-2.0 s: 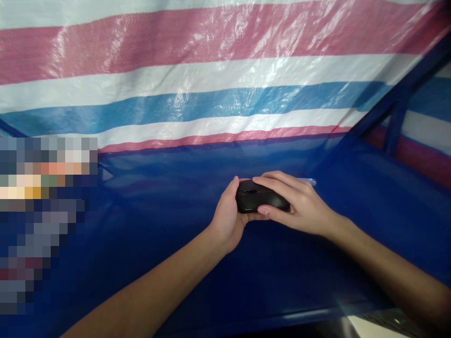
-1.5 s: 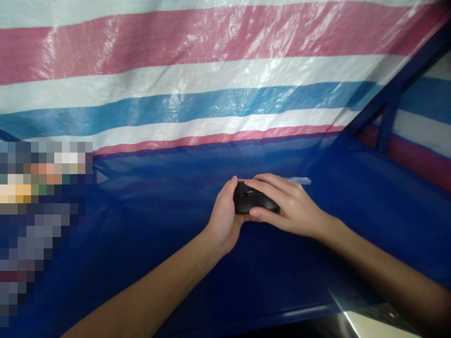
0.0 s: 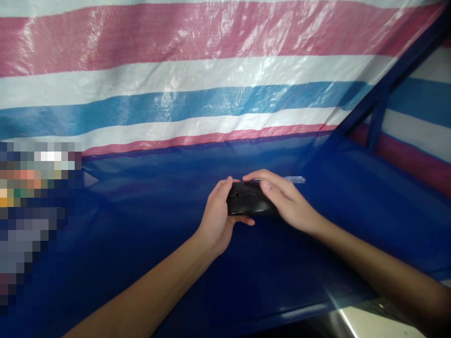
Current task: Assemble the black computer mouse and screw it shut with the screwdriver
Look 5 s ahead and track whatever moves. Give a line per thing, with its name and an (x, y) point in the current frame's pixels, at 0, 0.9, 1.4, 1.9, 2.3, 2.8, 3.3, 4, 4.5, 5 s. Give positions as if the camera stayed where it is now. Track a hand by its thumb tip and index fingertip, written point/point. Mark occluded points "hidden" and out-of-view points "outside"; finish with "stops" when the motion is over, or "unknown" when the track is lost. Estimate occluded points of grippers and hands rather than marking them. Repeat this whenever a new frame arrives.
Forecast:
black computer mouse: (251, 200) (250, 178) (248, 219) (222, 202) (230, 211) (236, 214) (234, 215) (235, 216) (234, 219) (239, 217)
clear-handled screwdriver with red collar: (292, 179) (292, 179) (292, 179) (292, 179) hidden hidden hidden hidden hidden (273, 189)
left hand: (234, 178)/(242, 183) (249, 184)/(244, 168) (255, 186)/(253, 189) (237, 171)/(238, 172) (242, 189)/(247, 180) (251, 193)/(255, 188) (250, 194)/(255, 192) (251, 190)/(254, 191) (249, 193)/(253, 191) (251, 188)/(254, 190)
right hand: (255, 186)/(243, 183) (274, 167)/(259, 161) (261, 173)/(251, 182) (257, 181)/(250, 181) (257, 179)/(254, 182) (255, 188)/(246, 189) (254, 190)/(245, 189) (254, 191)/(244, 190) (268, 182)/(255, 176) (262, 190)/(255, 191)

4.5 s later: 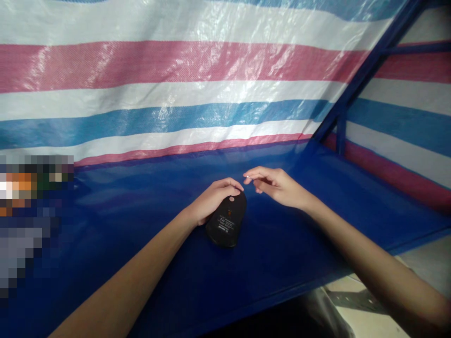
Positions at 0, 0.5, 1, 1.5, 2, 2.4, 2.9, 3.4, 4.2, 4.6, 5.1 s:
clear-handled screwdriver with red collar: hidden (260, 189) (256, 191) (267, 187) (259, 169) (249, 162) (251, 166) (245, 160) (248, 161) (253, 163) (252, 166)
right hand: (255, 183)/(244, 178) (251, 190)/(245, 192) (258, 195)/(240, 190) (281, 191)/(270, 184) (253, 161)/(260, 162) (232, 181)/(239, 183) (236, 185)/(241, 188) (237, 184)/(236, 183) (238, 183)/(241, 188) (232, 185)/(241, 185) (234, 184)/(247, 186)

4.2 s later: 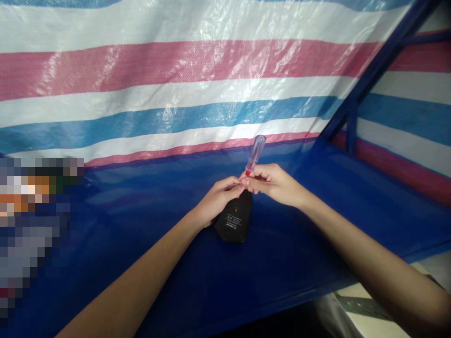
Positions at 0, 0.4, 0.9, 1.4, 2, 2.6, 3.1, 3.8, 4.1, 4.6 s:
black computer mouse: (234, 217) (235, 218) (235, 218) (235, 216) (233, 219) (233, 219) (232, 219) (238, 194) (227, 186) (243, 168)
clear-handled screwdriver with red collar: (252, 161) (257, 163) (257, 166) (256, 162) (267, 169) (262, 156) (256, 164) (264, 176) hidden hidden
left hand: (247, 187)/(248, 190) (247, 191)/(246, 192) (249, 191)/(248, 192) (248, 190)/(250, 190) (248, 192)/(250, 191) (247, 193)/(251, 187) (245, 190)/(247, 187) (225, 177)/(226, 172) (213, 175)/(210, 172) (220, 164)/(222, 169)
right hand: (242, 183)/(245, 188) (237, 185)/(246, 186) (239, 184)/(251, 187) (242, 183)/(252, 189) (245, 185)/(247, 184) (246, 173)/(250, 180) (252, 177)/(264, 183) (264, 188)/(251, 164) (244, 204)/(229, 177) (253, 171)/(251, 164)

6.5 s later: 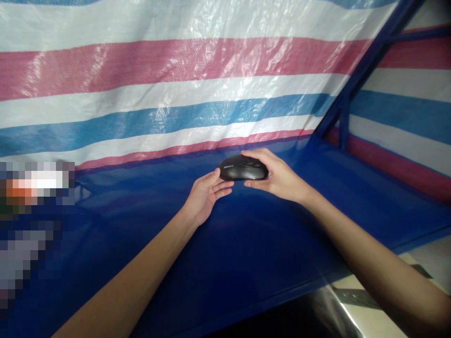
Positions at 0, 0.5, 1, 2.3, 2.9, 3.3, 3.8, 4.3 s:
black computer mouse: (243, 168) (245, 170) (244, 170) (241, 172) (245, 166) (246, 170) (253, 177) (250, 173)
left hand: (221, 169)/(226, 172) (220, 166)/(230, 176) (220, 168)/(229, 175) (222, 170)/(221, 160) (226, 171)/(224, 162) (223, 166)/(227, 173) (242, 181)/(244, 191) (237, 179)/(241, 183)
right hand: (246, 184)/(240, 154) (248, 181)/(243, 158) (246, 183)/(242, 158) (248, 191)/(239, 158) (257, 164)/(252, 158) (259, 153)/(253, 173) (259, 150)/(260, 166) (258, 150)/(257, 158)

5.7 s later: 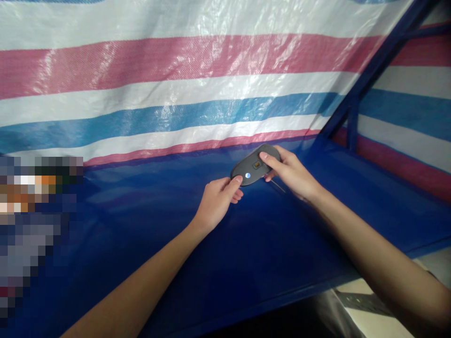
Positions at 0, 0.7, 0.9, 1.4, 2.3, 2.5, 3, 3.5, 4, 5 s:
black computer mouse: (254, 166) (245, 180) stops
clear-handled screwdriver with red collar: (273, 183) (273, 183) (263, 173) (261, 151) (260, 166) (266, 168) (265, 168) (268, 167) (269, 168) (279, 169)
left hand: (241, 177)/(242, 191) (253, 199)/(244, 170) (252, 199)/(242, 171) (251, 195)/(241, 173) (252, 197)/(251, 176) (252, 196)/(250, 175) (248, 193)/(250, 175) (246, 190)/(248, 176) (250, 191)/(244, 174) (251, 191)/(242, 173)
right hand: (259, 155)/(260, 158) (264, 163)/(267, 165) (262, 177)/(266, 176) (262, 155)/(261, 156) (252, 178)/(246, 171) (254, 177)/(249, 168) (254, 177)/(249, 169) (255, 176)/(248, 167) (257, 176)/(260, 170) (259, 171)/(266, 169)

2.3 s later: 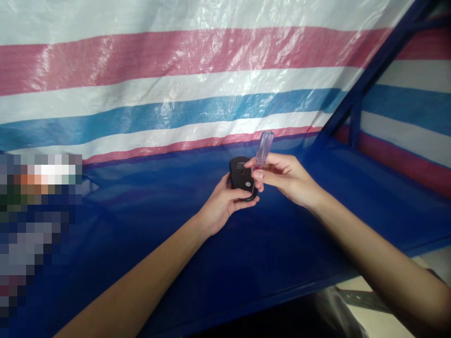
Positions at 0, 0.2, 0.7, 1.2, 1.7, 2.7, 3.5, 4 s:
clear-handled screwdriver with red collar: (261, 160) (267, 161) (266, 162) (270, 161) (271, 162) (281, 164) (285, 165) (286, 163)
left hand: (253, 194)/(252, 173) (252, 193)/(251, 172) (248, 190)/(250, 172) (247, 187)/(249, 173) (251, 188)/(245, 171) stops
right hand: (253, 174)/(247, 167) (255, 174)/(250, 165) (255, 174)/(249, 166) (256, 172)/(249, 164) (258, 173)/(261, 166) (260, 167)/(267, 166) (267, 168)/(271, 166) (268, 167)/(272, 164)

